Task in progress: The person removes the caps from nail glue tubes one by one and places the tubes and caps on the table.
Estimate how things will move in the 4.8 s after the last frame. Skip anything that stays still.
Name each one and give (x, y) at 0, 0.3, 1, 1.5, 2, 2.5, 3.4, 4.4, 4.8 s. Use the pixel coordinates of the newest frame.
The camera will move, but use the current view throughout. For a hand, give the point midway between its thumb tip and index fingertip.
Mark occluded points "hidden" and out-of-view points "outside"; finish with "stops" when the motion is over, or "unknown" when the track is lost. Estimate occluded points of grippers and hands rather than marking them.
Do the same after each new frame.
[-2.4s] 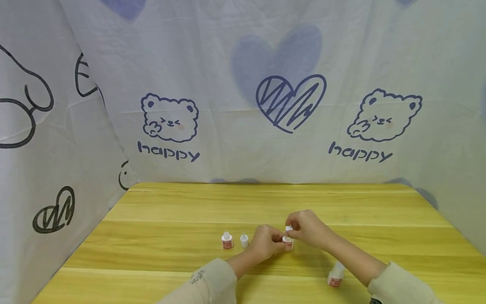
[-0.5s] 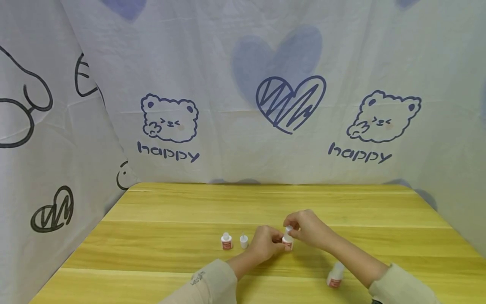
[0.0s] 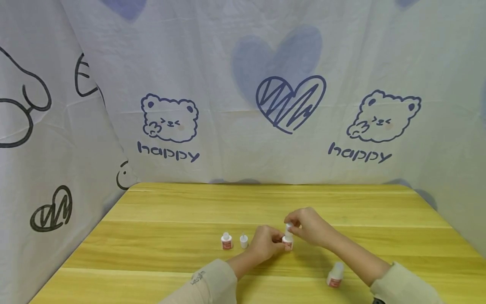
white glue cap with brush: (289, 227) (290, 225) (291, 225) (292, 225) (294, 225) (297, 227) (303, 228) stops
right hand: (283, 222) (283, 221) (283, 219) (283, 222) (286, 224) (290, 225) (298, 226) stops

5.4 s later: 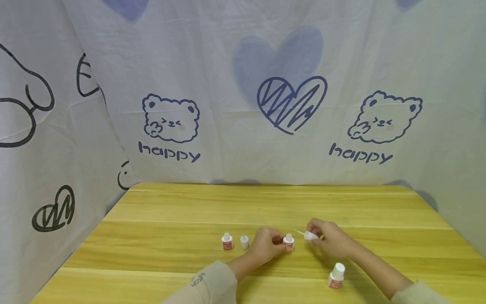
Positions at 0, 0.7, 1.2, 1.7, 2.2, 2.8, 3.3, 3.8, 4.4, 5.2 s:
left hand: (286, 240) (286, 240) (286, 240) (285, 238) (285, 238) (282, 237) (287, 247) (302, 261) (316, 269) (327, 271)
right hand: (303, 233) (302, 238) (302, 238) (300, 240) (299, 240) (303, 240) (317, 233) (328, 237) (328, 250) (330, 260)

